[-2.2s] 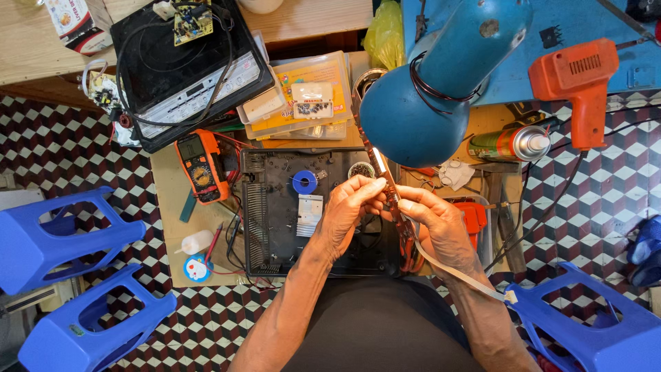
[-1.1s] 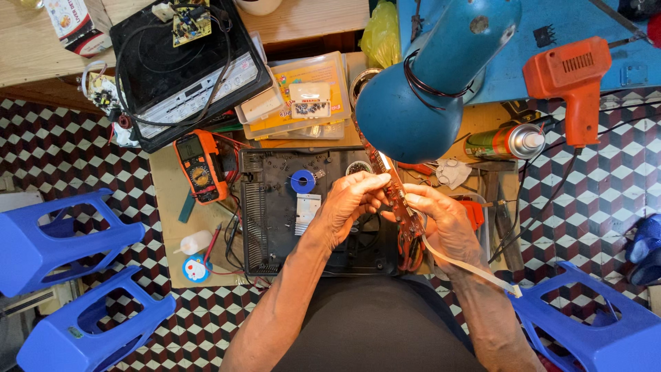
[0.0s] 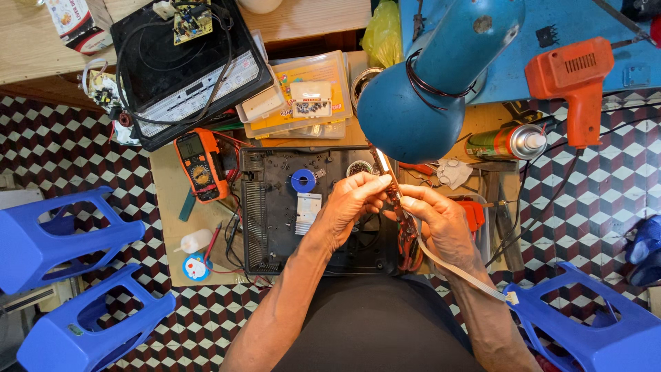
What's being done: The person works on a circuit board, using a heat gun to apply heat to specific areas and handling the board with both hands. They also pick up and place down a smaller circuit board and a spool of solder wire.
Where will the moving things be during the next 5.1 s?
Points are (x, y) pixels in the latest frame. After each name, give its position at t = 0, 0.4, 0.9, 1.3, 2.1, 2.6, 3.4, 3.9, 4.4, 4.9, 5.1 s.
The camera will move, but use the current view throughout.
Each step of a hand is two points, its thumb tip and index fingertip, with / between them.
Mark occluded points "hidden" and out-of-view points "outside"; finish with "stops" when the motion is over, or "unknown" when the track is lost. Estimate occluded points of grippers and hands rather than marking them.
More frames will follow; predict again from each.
left hand: (384, 179)/(386, 187) (388, 176)/(389, 175) stops
right hand: (409, 199)/(394, 190) (417, 193)/(398, 184) (426, 188)/(403, 178) (428, 187)/(403, 177) (416, 200)/(396, 187) (416, 201)/(399, 186) (411, 198)/(397, 181) stops

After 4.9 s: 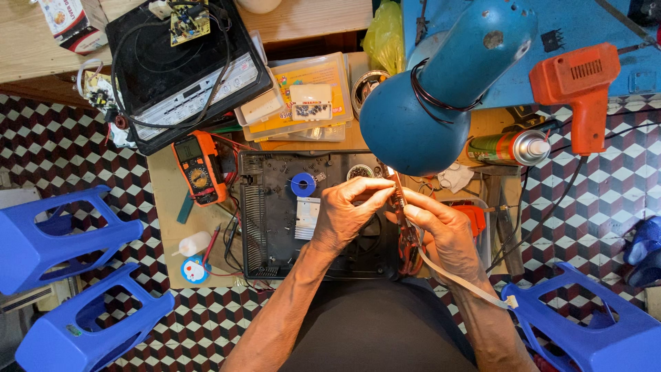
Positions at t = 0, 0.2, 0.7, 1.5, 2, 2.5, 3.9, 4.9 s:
long red-brown circuit board with ribbon cable: (399, 187) (399, 187) (399, 187) (398, 188) (396, 188) (398, 187) (382, 179) (379, 182)
left hand: (388, 193)/(391, 182) (389, 194)/(392, 181) (388, 193)/(392, 181) (387, 192)/(391, 180) (388, 193)/(388, 182) (388, 193)/(389, 182) (380, 173)/(385, 173) (372, 174)/(380, 170)
right hand: (413, 209)/(399, 190) (412, 208)/(398, 190) (412, 207)/(398, 189) (411, 209)/(397, 190) (410, 208)/(395, 190) (412, 208)/(397, 191) (424, 186)/(395, 177) (410, 191)/(382, 181)

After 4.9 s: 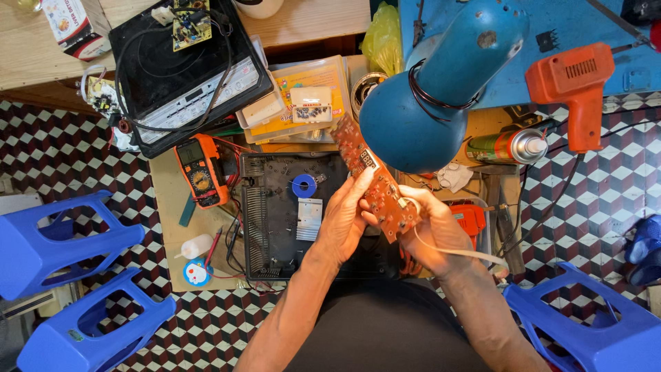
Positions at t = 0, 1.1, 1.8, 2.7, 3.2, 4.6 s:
long red-brown circuit board with ribbon cable: (376, 180) (389, 174) (386, 198) (435, 189) stops
left hand: (369, 172)/(377, 169) (390, 207)/(393, 192) (363, 216)/(367, 202) (389, 197)/(389, 182) (391, 197)/(390, 188) (392, 197)/(396, 187)
right hand: (407, 188)/(379, 179) (390, 224)/(408, 198) (407, 203)/(403, 185) (434, 183)/(423, 168) stops

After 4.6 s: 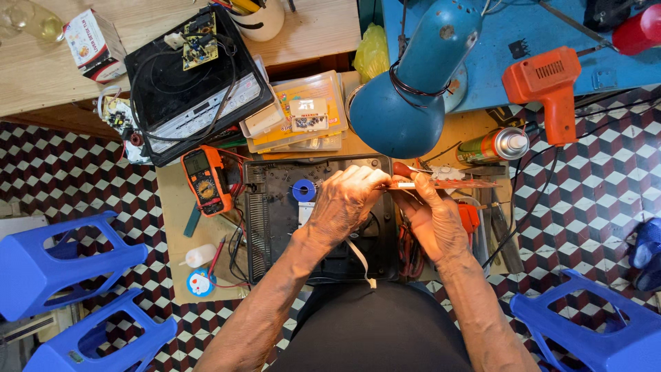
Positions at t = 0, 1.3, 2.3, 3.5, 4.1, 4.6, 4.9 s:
long red-brown circuit board with ribbon cable: (421, 185) (419, 185) (418, 180) (435, 169) (433, 176) (433, 172) (426, 173)
left hand: (381, 191)/(384, 181) (380, 194)/(375, 183) (378, 193)/(373, 181) (378, 186)/(374, 172) (380, 187)/(377, 171) stops
right hand: (422, 179)/(411, 167) (417, 183)/(409, 164) (417, 180)/(408, 166) (411, 182)/(421, 156) (401, 185)/(419, 163) (393, 179)/(410, 168) (389, 184)/(406, 174)

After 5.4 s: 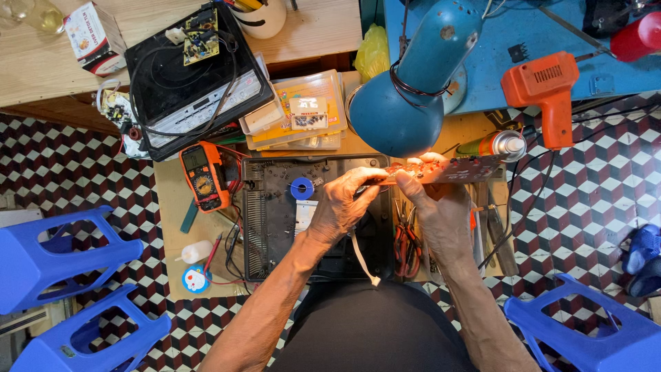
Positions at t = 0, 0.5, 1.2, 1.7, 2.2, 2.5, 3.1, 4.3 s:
left hand: (380, 188)/(383, 170) (376, 187)/(370, 170) (382, 189)/(374, 175) (377, 187)/(369, 173) (372, 187)/(366, 174) (370, 187)/(363, 174) (370, 185)/(364, 173) (376, 200)/(376, 186)
right hand: (400, 179)/(411, 172) (429, 174)/(421, 161) (439, 170)/(424, 164) (462, 164)/(415, 157) (453, 162)/(412, 159) (452, 161)/(405, 161) (449, 162)/(405, 157) (417, 188)/(402, 187)

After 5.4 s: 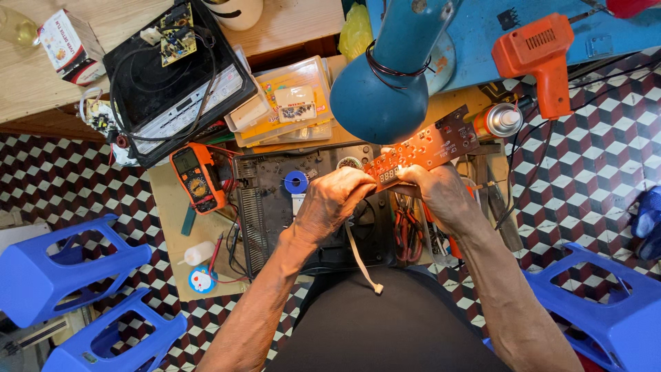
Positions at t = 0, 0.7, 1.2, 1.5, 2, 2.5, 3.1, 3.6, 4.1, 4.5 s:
long red-brown circuit board with ribbon cable: (417, 152) (418, 157) (427, 159) (423, 184) (402, 204) (396, 202) (370, 186) (376, 172) (376, 173) (379, 168)
left hand: (371, 188)/(370, 180) (369, 174)/(368, 162) (367, 169)/(365, 153) (369, 169)/(362, 153) (371, 174)/(387, 163) (390, 176)/(398, 165) (375, 180)/(378, 162) (375, 159)/(376, 162) (376, 162)/(377, 161) (375, 162)/(377, 148)
right hand: (397, 190)/(397, 178) (427, 155)/(415, 146) (403, 171)/(423, 141) (392, 189)/(430, 151) (382, 204)/(407, 178) (388, 217)/(401, 193) (412, 157)/(401, 145) (399, 154)/(391, 140) (390, 163)/(395, 136) (385, 180)/(398, 143)

